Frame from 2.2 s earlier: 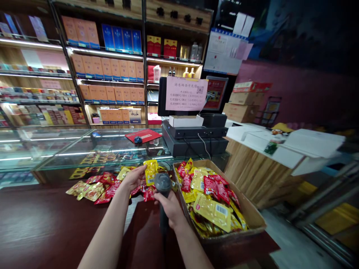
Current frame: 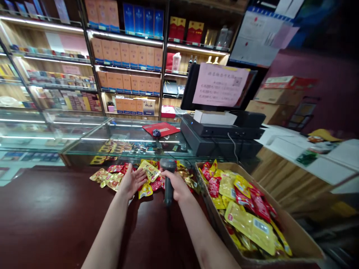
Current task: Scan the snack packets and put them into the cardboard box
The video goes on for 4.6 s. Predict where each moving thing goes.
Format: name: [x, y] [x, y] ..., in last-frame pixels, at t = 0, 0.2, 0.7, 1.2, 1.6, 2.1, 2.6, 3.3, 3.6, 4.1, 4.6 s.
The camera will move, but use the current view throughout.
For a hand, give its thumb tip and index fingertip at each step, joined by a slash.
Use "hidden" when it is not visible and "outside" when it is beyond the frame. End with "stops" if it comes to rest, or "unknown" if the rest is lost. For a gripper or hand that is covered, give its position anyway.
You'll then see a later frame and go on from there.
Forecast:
black handheld barcode scanner: [168, 176] [161, 172] [160, 167] [188, 180] [184, 184] [182, 183] [199, 183] [294, 198] [285, 201] [202, 187] hidden
pale gold snack packet: [149, 170] [149, 170] [149, 170] [173, 166] [173, 164] [174, 163] [182, 172] [249, 180] [228, 185] stops
left hand: [132, 163]/[144, 168] [130, 165]/[142, 168] [140, 165]/[147, 169] [176, 173]/[176, 166] [175, 170]/[175, 164] [176, 171]/[177, 165] [180, 165]/[185, 164] [245, 158]/[253, 168] [232, 159]/[239, 168] [168, 157]/[174, 162] [184, 181]/[186, 182]
right hand: [161, 172]/[161, 170] [153, 170]/[154, 167] [152, 168]/[152, 168] [179, 174]/[178, 175] [176, 182]/[177, 186] [174, 183]/[176, 189] [192, 176]/[192, 173] [285, 185]/[279, 182] [276, 187]/[271, 184] [195, 178]/[194, 176] unknown

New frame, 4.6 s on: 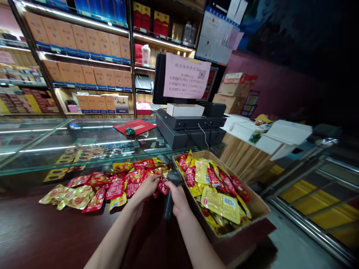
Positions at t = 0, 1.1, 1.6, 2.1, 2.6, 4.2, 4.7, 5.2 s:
black handheld barcode scanner: hidden [171, 176] [154, 194] [149, 196] [162, 180] [185, 179] [171, 187] [172, 187]
red snack packet: [163, 186] [157, 172] [141, 165] [140, 162] [146, 170] [196, 165] stops
left hand: [162, 178]/[164, 178] [156, 178]/[156, 176] [140, 164]/[141, 166] [138, 162]/[141, 159] [144, 164]/[146, 166] [151, 148]/[165, 155] [149, 161]/[160, 166] [163, 169]/[164, 176]

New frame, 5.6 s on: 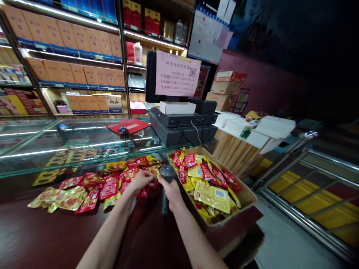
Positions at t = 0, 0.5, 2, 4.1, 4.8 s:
red snack packet: hidden hidden hidden [148, 179] [149, 172]
left hand: [159, 176]/[154, 179] [156, 179]/[157, 181] [149, 166]/[160, 173] [142, 170]/[143, 175] [146, 168]/[152, 177]

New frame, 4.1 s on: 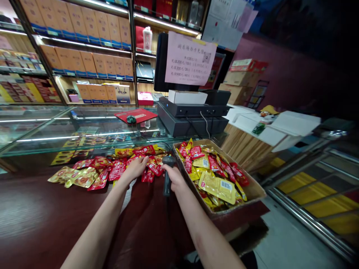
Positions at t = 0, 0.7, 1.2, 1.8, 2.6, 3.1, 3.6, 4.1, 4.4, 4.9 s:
black handheld barcode scanner: [168, 171] [169, 167] [166, 179] [159, 187] [189, 166] [239, 148] [221, 155] [168, 170] [163, 175] [164, 173]
red snack packet: [154, 166] [155, 159] [152, 157] [152, 156] [171, 158] [211, 141] [196, 153] stops
red snack packet: [148, 176] [148, 176] [148, 176] [148, 176] [148, 176] [148, 176] [148, 176] [148, 176] [148, 176] [152, 166]
left hand: [149, 157]/[149, 162] [153, 155]/[158, 164] [152, 159]/[146, 159] [151, 158]/[146, 158] [161, 144]/[167, 151] [207, 122]/[213, 132] [185, 124]/[186, 133] [143, 148]/[149, 155] [144, 155]/[150, 161] [155, 165]/[153, 168]
right hand: [161, 166]/[161, 165] [163, 161]/[162, 160] [157, 177]/[156, 178] [150, 186]/[153, 192] [182, 159]/[181, 157] [232, 139]/[228, 138] [214, 147]/[213, 147] [161, 165]/[163, 166] [155, 169]/[156, 170] [157, 167]/[156, 166]

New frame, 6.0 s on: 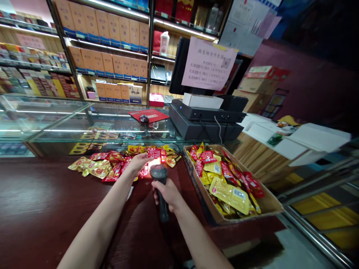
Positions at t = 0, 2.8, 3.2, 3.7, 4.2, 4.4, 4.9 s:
black handheld barcode scanner: [160, 185] [163, 173] [164, 175] [172, 178] [165, 186] [159, 191] [168, 182]
red snack packet: [154, 157] [222, 159] stops
red snack packet: hidden [152, 163] [153, 165] [160, 169] [153, 160] [152, 161] [155, 167]
right hand: [152, 183]/[154, 188] [157, 168]/[157, 167] [157, 169]/[158, 169] [168, 171]/[168, 168] [157, 183]/[156, 183] [150, 190]/[151, 198] [160, 180]/[161, 178]

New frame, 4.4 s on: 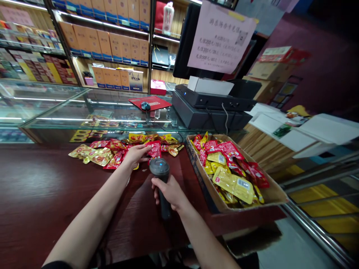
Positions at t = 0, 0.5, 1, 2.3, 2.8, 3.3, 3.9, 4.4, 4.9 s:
black handheld barcode scanner: [161, 179] [171, 171] [187, 164] [210, 163] [150, 161] [160, 164] [172, 166] [173, 162] [167, 165]
red snack packet: [154, 149] [157, 155] [168, 155] [214, 165] stops
red snack packet: hidden hidden hidden [131, 154] [131, 154] [150, 163] [157, 167] [156, 156] [153, 155]
yellow snack packet: hidden hidden hidden hidden [131, 163] [144, 170] [148, 172] stops
left hand: [153, 147]/[151, 147] [156, 149]/[153, 149] [152, 135]/[165, 145] [168, 133]/[178, 141] [126, 137]/[131, 141] [148, 155]/[148, 156] [158, 163]/[156, 157] [157, 153]/[155, 150] [157, 154]/[156, 149]
right hand: [152, 179]/[153, 186] [162, 169]/[163, 167] [180, 158]/[181, 156] [203, 157]/[200, 153] [141, 157]/[141, 156] [154, 159]/[152, 158] [167, 162]/[163, 158] [164, 160]/[164, 155] [157, 164]/[159, 172]

